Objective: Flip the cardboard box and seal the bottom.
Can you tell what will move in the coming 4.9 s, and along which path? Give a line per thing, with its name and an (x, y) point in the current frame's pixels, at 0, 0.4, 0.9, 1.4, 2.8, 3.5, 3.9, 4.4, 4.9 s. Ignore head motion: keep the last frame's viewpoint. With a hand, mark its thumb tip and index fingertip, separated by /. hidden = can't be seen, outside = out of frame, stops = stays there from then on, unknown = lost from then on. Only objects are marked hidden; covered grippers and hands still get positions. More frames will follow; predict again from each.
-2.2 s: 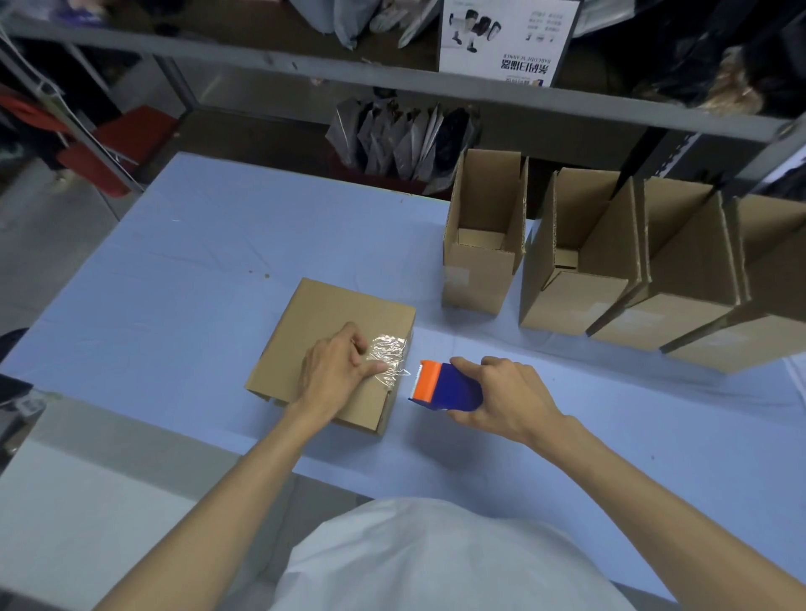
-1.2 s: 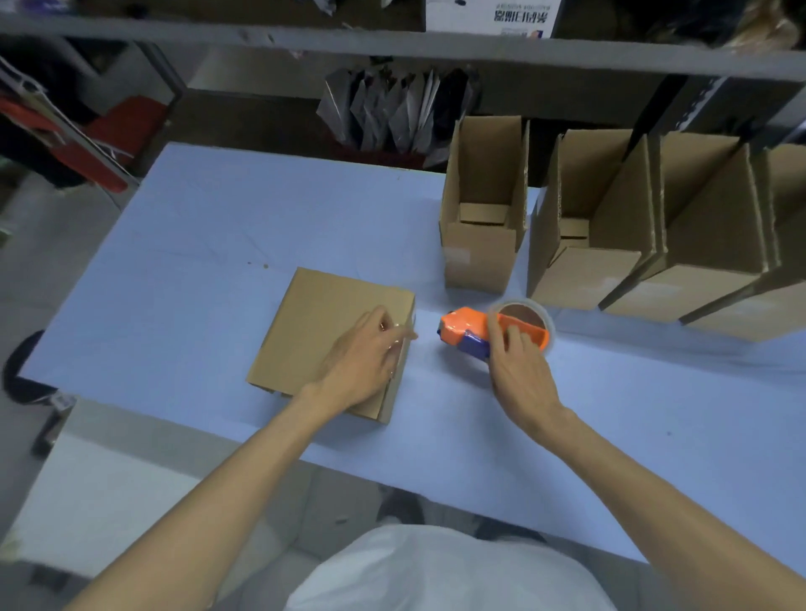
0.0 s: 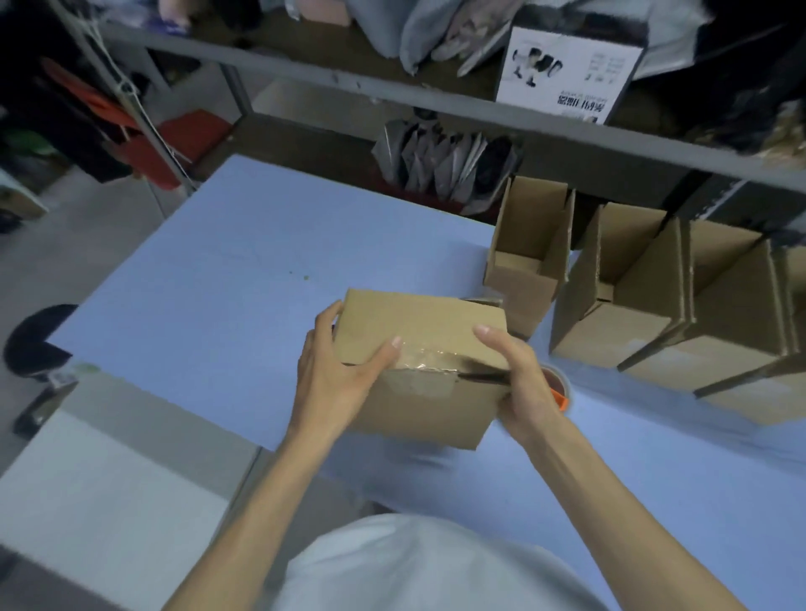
small brown cardboard box: (418, 365) (422, 370) (416, 379) (413, 376) (412, 362) (418, 361) (420, 328) (413, 341) (406, 300)
left hand: (400, 340)/(344, 298) (420, 362)/(352, 313) (397, 356)/(348, 329) (393, 340)/(343, 318) (408, 326)/(401, 307) (405, 312)/(404, 306) (392, 419)/(374, 304) (351, 330)/(346, 293) (372, 316)/(325, 254)
right hand: (471, 333)/(453, 329) (428, 369)/(476, 320) (447, 346)/(472, 330) (454, 333)/(487, 299) (407, 329)/(435, 321) (453, 368)/(453, 353) (461, 297)/(475, 297) (451, 305)/(487, 240) (427, 336)/(462, 253)

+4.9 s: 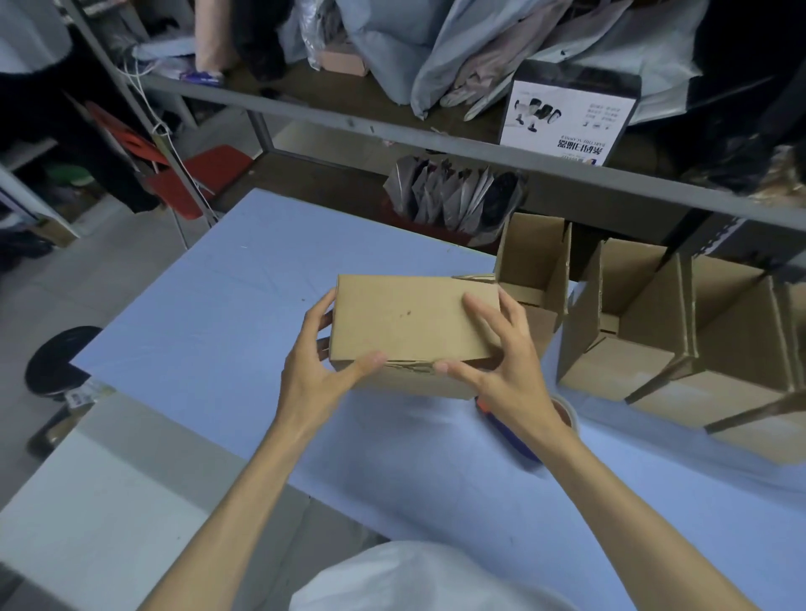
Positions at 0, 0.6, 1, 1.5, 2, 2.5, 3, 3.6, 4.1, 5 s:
small brown cardboard box: (413, 334) (396, 401) (397, 415) (399, 416) (390, 402) (381, 397) stops
orange and blue tape dispenser: (525, 426) (525, 426) (525, 426) (525, 426) (529, 412) (547, 418) (538, 436) (543, 427) (558, 436) (535, 421)
left hand: (380, 348)/(337, 289) (419, 336)/(418, 307) (457, 348)/(455, 325) (453, 386)/(469, 383) (447, 438)/(435, 364) (465, 410)/(498, 379) (472, 398)/(484, 404) (467, 405)/(463, 408) (419, 379)/(413, 388) (430, 389)/(404, 371)
right hand: (433, 368)/(467, 289) (456, 372)/(450, 365) (459, 402)/(462, 423) (462, 429)/(460, 433) (512, 438)/(535, 419) (533, 454)/(552, 450) (509, 481)/(542, 425) (514, 469)/(526, 413) (539, 480)/(545, 428) (518, 458)/(526, 423)

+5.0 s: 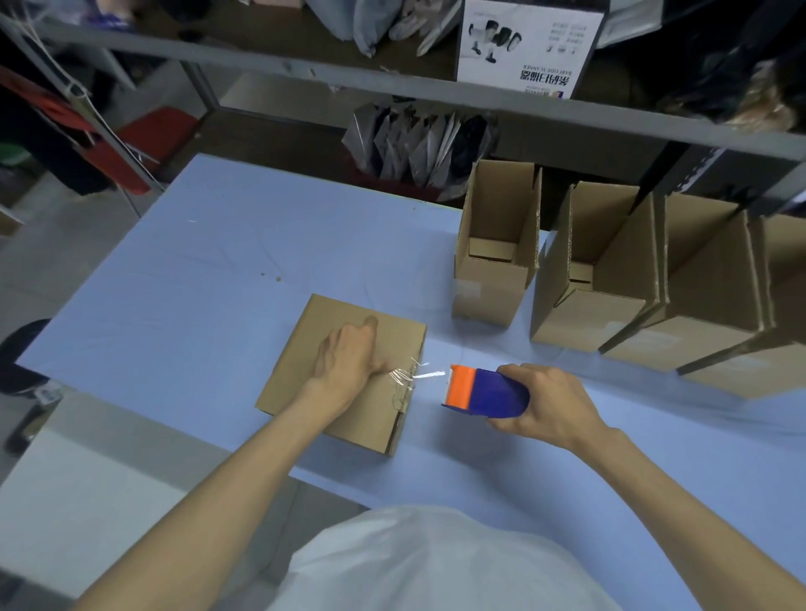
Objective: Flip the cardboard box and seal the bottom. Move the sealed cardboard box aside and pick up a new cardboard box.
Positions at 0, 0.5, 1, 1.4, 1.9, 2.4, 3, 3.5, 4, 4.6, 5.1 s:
orange and blue tape dispenser: (489, 392) (470, 386) (496, 370) (488, 373) (488, 373) (478, 388) (489, 405) (484, 402) (479, 404) (486, 399) (490, 368)
left hand: (395, 358)/(367, 342) (412, 376)/(411, 358) (409, 371)/(424, 374) (427, 334)/(447, 348) (421, 323)/(447, 340) (421, 351)/(421, 362) (380, 365)/(382, 365) (390, 379)/(364, 342) (384, 377)/(356, 344) (390, 387)/(406, 376) (397, 381)/(440, 353)
right hand: (488, 420)/(495, 385) (463, 412)/(487, 384) (490, 391)/(515, 370) (469, 410)/(490, 349) (466, 413)/(489, 336) (464, 428)/(477, 357) (483, 436)/(495, 392) (480, 432)/(494, 392) (478, 432)/(491, 399) (460, 403)/(463, 389) (489, 396)/(493, 345)

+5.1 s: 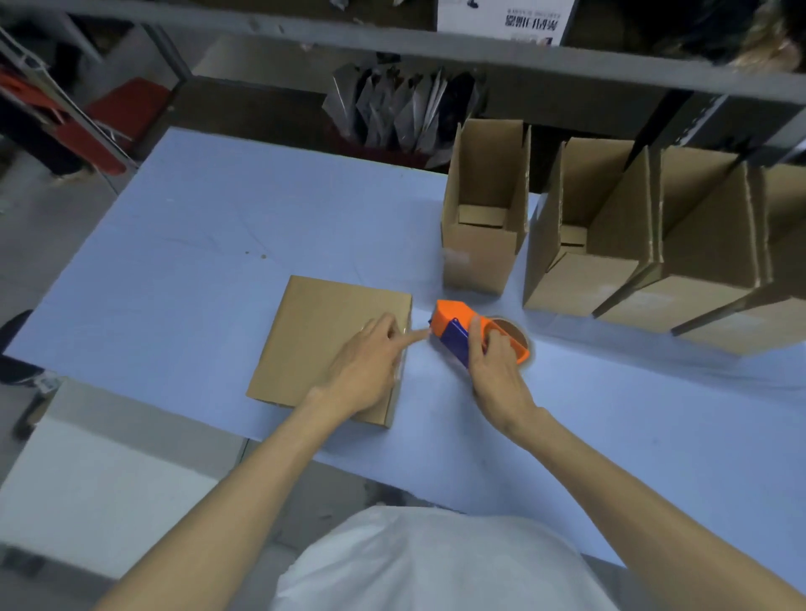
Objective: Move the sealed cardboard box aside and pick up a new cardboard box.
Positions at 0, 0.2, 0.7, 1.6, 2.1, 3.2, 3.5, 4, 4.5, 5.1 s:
small brown cardboard box: (332, 349) (334, 348) (322, 342) (352, 346) (337, 347) (333, 336) (331, 339) (332, 337) (333, 339) (333, 308)
left hand: (386, 355)/(429, 325) (406, 321)/(409, 281) (374, 286)/(368, 264) (319, 318)/(278, 308) (307, 316)/(259, 303) (326, 337)/(319, 295) (333, 311)/(316, 297) (325, 299)/(314, 291) (319, 307)/(321, 306) (302, 247)/(306, 241)
right hand: (481, 365)/(484, 315) (444, 362)/(454, 331) (412, 380)/(418, 402) (355, 313)/(413, 279) (340, 312)/(395, 285) (344, 310)/(353, 290) (324, 317)/(349, 291) (328, 315)/(351, 289) (336, 302)/(343, 302) (395, 226)/(399, 210)

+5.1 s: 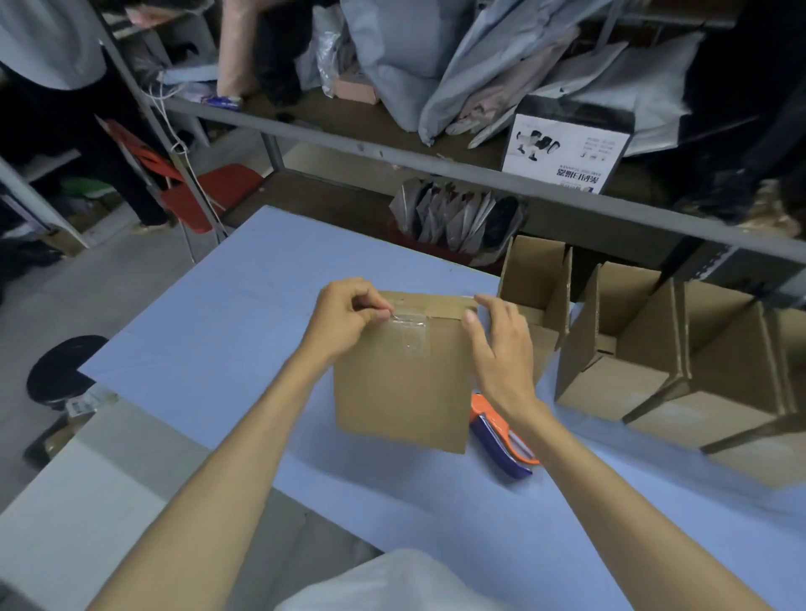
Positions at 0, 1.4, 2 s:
small brown cardboard box: (405, 370) (453, 276) (455, 289)
left hand: (382, 317)/(389, 312) (423, 265)/(429, 238) (437, 258)/(435, 236)
right hand: (467, 311)/(467, 299) (485, 288)/(505, 246) (484, 273)/(498, 262)

